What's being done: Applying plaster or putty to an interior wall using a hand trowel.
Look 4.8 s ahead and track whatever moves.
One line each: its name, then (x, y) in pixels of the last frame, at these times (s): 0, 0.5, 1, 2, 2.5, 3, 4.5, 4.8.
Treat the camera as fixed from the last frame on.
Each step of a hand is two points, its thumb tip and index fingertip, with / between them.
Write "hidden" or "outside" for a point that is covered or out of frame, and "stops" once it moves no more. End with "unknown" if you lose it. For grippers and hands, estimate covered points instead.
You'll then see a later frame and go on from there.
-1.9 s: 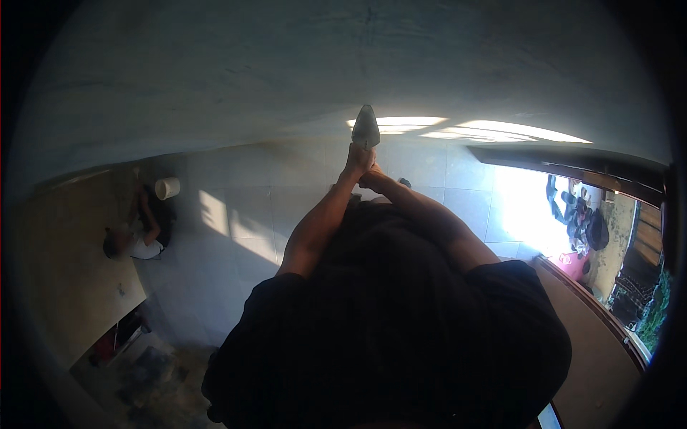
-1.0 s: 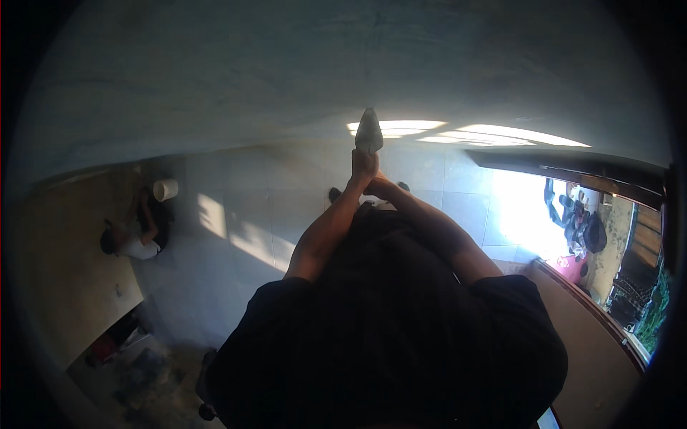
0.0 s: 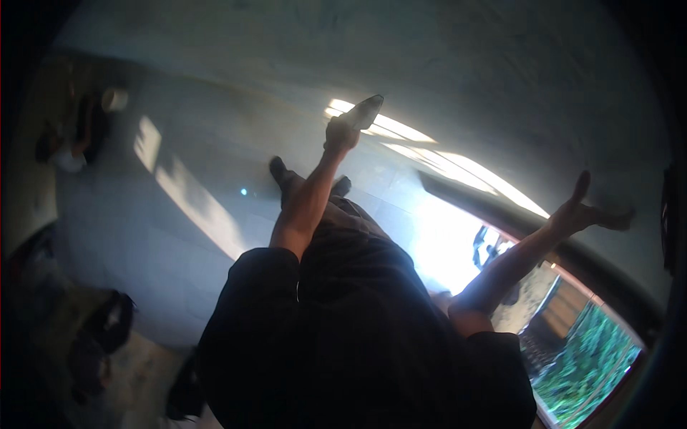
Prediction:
pointed hand trowel: (361, 116) (380, 103) (361, 112) (376, 110) (373, 117) (363, 115) (372, 91) (358, 89)
left hand: (359, 119)/(355, 119) (369, 111)/(363, 111) (361, 116)/(357, 113) (364, 123)/(357, 120) (358, 122)/(353, 122) (359, 119)/(352, 120) (377, 96)/(371, 93) (392, 90)/(374, 91)
right hand: (577, 165)/(627, 213) (563, 156)/(635, 211) (575, 175)/(625, 203) (586, 197)/(626, 215) (578, 182)/(625, 212) (582, 196)/(628, 199) (557, 156)/(630, 198) (561, 164)/(629, 208)

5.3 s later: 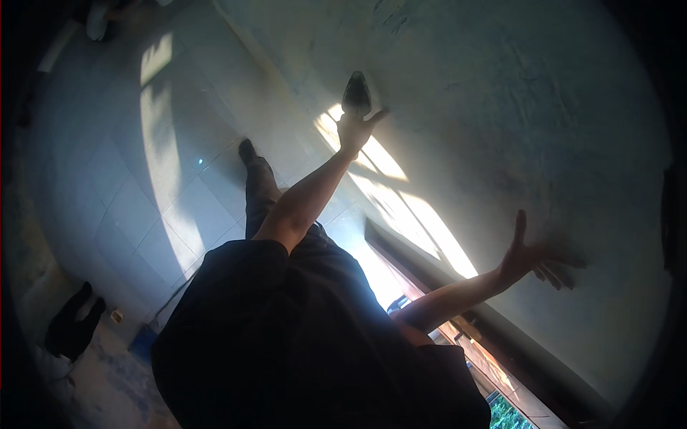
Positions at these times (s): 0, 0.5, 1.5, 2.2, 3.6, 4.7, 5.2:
pointed hand trowel: (356, 102) (342, 113) (382, 156) (389, 150) (400, 122) (422, 114) (407, 107)
left hand: (390, 115)/(366, 103) (364, 131)/(348, 133) (361, 173)/(364, 174) (372, 166)/(374, 170) (347, 68)/(382, 108) (336, 146)/(357, 146) (341, 114)/(350, 118)

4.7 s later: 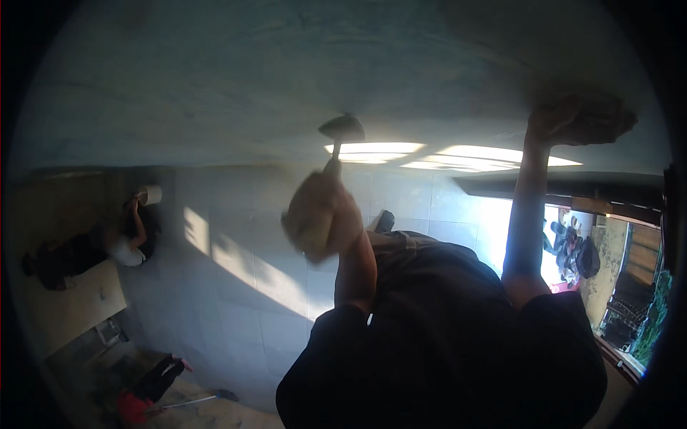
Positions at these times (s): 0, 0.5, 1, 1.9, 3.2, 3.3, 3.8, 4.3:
pointed hand trowel: (338, 139) (334, 137) (330, 143) (374, 190) (351, 135) (344, 138) (399, 141) (377, 143)
left hand: (309, 240)/(325, 219) (303, 200)/(313, 194) (291, 192)/(314, 171) (392, 246)/(383, 223) (169, 89)/(119, 76) (168, 88)/(121, 75) (161, 81)/(120, 77) (154, 85)/(116, 79)
right hand: (576, 94)/(623, 118) (568, 87)/(620, 116) (566, 82)/(621, 112) (434, 177)/(412, 182) (359, 145)/(361, 149) (348, 149)/(351, 154) (374, 147)/(377, 154) (356, 143)/(353, 148)

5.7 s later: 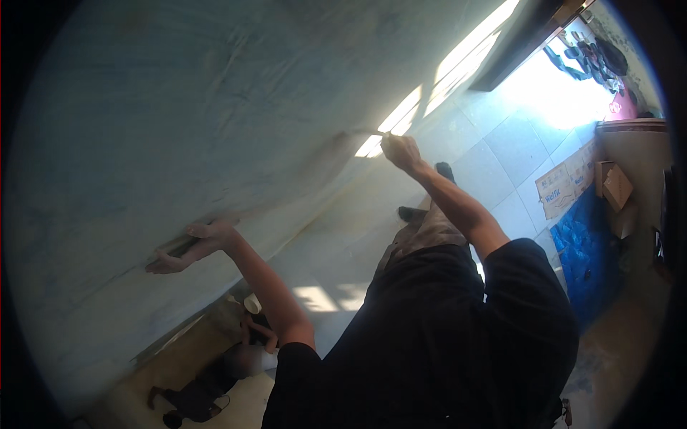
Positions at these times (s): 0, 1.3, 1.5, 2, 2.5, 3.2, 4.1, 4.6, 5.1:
pointed hand trowel: (368, 132) (388, 143) (384, 130) (352, 187) (324, 221) (340, 187) (358, 137) (293, 213) (300, 199)
left hand: (187, 230)/(154, 252) (242, 246)/(227, 242) (240, 251)/(225, 248) (380, 216)/(368, 200) (356, 235)/(360, 236) (362, 210)/(357, 204) (370, 168)/(365, 159) (312, 223)/(330, 218) (319, 209)/(331, 203)
right hand: (383, 138)/(385, 137) (394, 156)/(402, 166) (392, 147)/(398, 159) (368, 203)/(366, 199) (356, 156)/(361, 117) (392, 160)/(400, 136) (317, 20)/outside (316, 29)/outside (315, 16)/outside

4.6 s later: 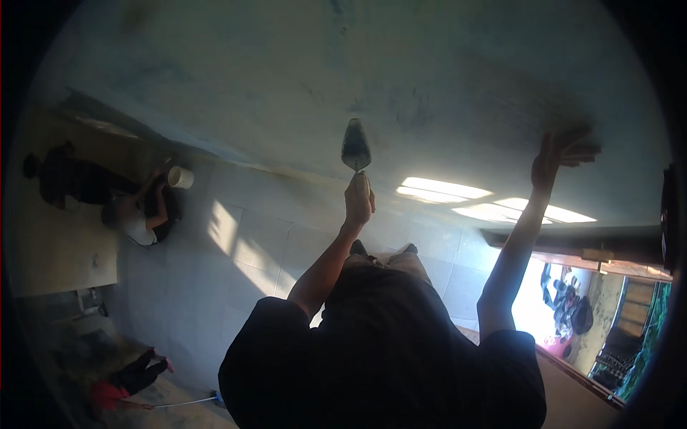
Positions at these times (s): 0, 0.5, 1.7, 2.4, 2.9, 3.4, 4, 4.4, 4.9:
pointed hand trowel: (356, 153) (366, 153) (398, 158) (380, 156) (366, 148) (343, 179) (316, 157) (329, 71) outside
left hand: (361, 174)/(369, 187) (369, 173)/(377, 180) (398, 176)/(399, 167) (387, 179)/(387, 184) (371, 169)/(382, 185) (349, 188)/(366, 203) (325, 173)/(342, 183) (339, 109)/(357, 121) (366, 29)/(368, 47)
right hand: (545, 127)/(587, 131) (547, 123)/(588, 129) (545, 133)/(581, 131) (541, 119)/(589, 125) (542, 122)/(590, 129) (541, 129)/(584, 135) (534, 115)/(584, 121) (527, 116)/(580, 123) unknown

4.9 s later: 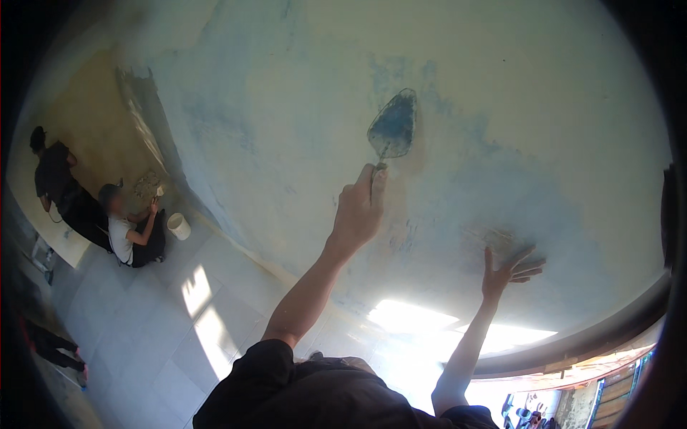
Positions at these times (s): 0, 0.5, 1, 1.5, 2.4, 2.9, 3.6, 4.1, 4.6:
pointed hand trowel: (392, 132) (392, 120) (393, 107) (395, 97) (395, 96) (398, 94) (404, 97) (400, 106) (401, 118)
left hand: (382, 172)/(380, 184) (382, 152)/(381, 167) (378, 144)/(372, 165) (379, 133)/(363, 158) (376, 129)/(361, 154) (380, 127)/(366, 148) (385, 132)/(371, 154) (383, 140)/(367, 159) (385, 142)/(367, 166)

